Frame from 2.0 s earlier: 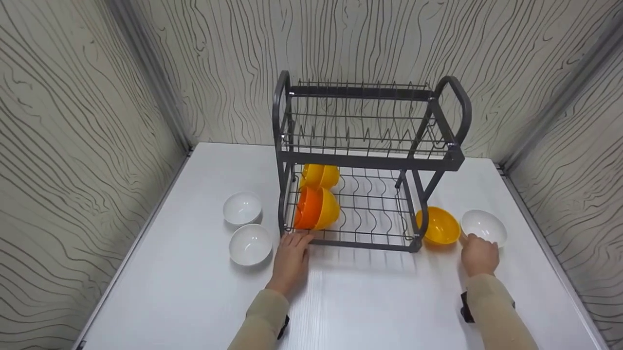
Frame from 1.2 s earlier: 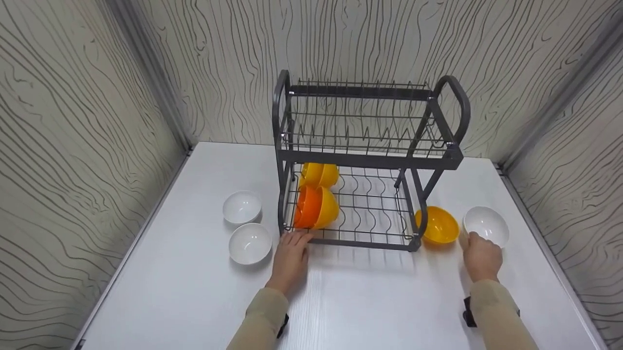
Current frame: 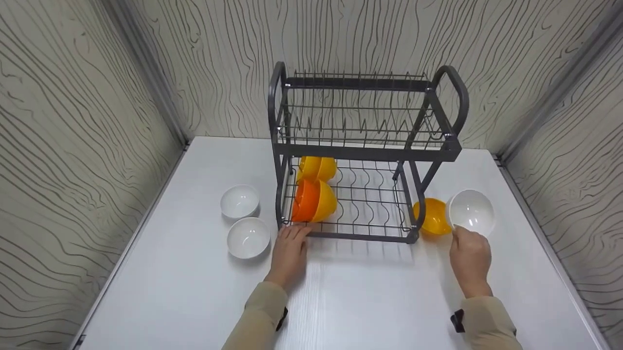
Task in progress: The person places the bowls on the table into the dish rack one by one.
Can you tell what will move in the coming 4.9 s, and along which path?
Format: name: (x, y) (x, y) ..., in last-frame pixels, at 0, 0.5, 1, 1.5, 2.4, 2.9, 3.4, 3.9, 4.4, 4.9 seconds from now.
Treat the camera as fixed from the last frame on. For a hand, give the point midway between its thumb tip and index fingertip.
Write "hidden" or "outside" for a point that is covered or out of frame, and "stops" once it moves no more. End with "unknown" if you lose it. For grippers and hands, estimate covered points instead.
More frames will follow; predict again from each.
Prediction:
white bowl: (471, 212) (454, 207) (443, 207) (432, 207) (402, 211) (380, 214) (357, 224) (352, 225) (343, 224) (339, 224)
left hand: (316, 242) (317, 242) (316, 243) (316, 243) (316, 246) (330, 246) (342, 240) (340, 236) (331, 236) (330, 240)
right hand: (462, 237) (447, 232) (435, 233) (426, 233) (398, 239) (379, 242) (360, 254) (355, 255) (353, 247) (359, 240)

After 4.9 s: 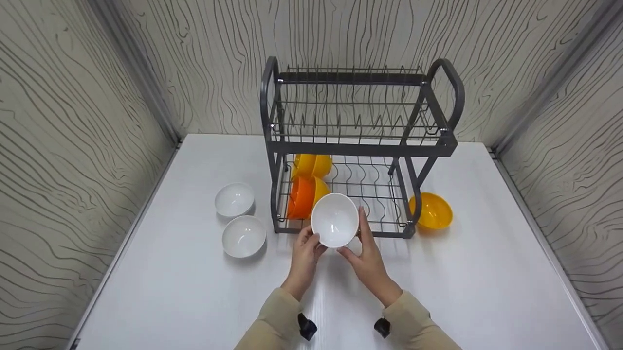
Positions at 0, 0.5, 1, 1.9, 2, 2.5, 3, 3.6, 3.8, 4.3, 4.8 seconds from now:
white bowl: (335, 221) (336, 222) (340, 217) (356, 196) (357, 193) (355, 173) (344, 163) (335, 167) stops
right hand: (355, 237) (353, 238) (354, 238) (364, 215) (364, 211) (361, 188) (348, 173) (339, 173) stops

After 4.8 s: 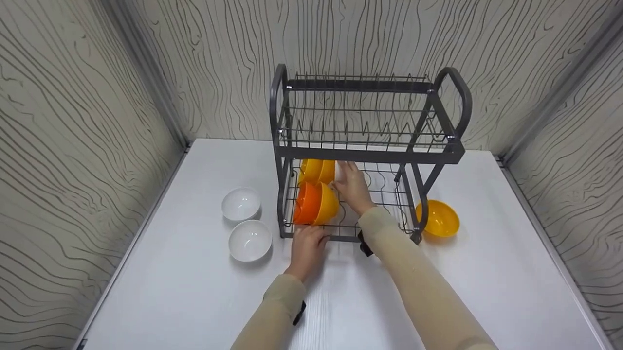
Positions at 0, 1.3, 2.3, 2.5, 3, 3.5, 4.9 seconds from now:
right hand: (342, 176) (341, 173) (343, 174) (343, 174) (348, 180) (354, 199) (441, 223)

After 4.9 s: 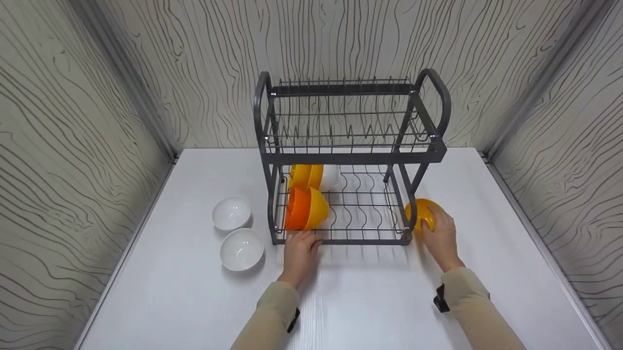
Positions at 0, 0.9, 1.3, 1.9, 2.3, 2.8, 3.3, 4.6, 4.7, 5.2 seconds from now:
yellow bowl: (423, 215) (428, 215) (431, 216) (430, 219) (433, 222) (440, 220) (440, 220) (417, 221) (413, 221) (393, 223)
right hand: (431, 221) (418, 236) (422, 238) (422, 241) (424, 246) (429, 243) (430, 245) (404, 247) (402, 247) (384, 251)

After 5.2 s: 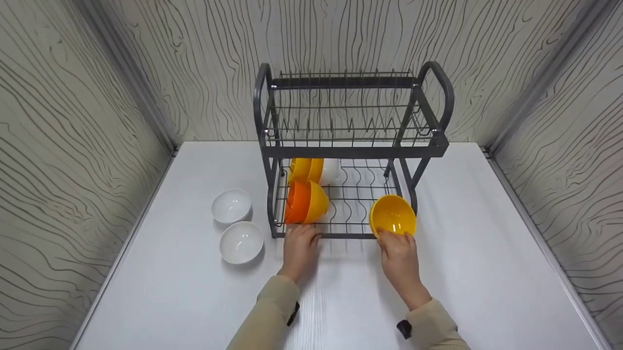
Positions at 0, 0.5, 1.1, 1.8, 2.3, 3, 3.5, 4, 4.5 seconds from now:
yellow bowl: (393, 218) (382, 216) (359, 219) (347, 223) (340, 220) (338, 220) (339, 217) (344, 211) (347, 201)
right hand: (383, 245) (372, 244) (354, 249) (345, 254) (352, 238) (353, 233) (351, 231) (352, 224) (353, 213)

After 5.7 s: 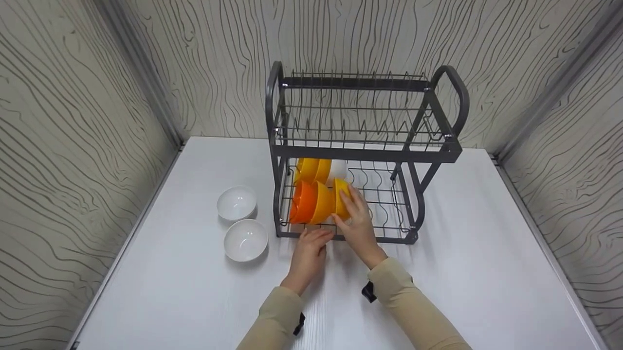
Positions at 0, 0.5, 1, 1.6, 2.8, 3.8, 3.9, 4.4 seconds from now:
right hand: (344, 211) (341, 213) (338, 212) (338, 212) (337, 213) (366, 220) (370, 223) (372, 240)

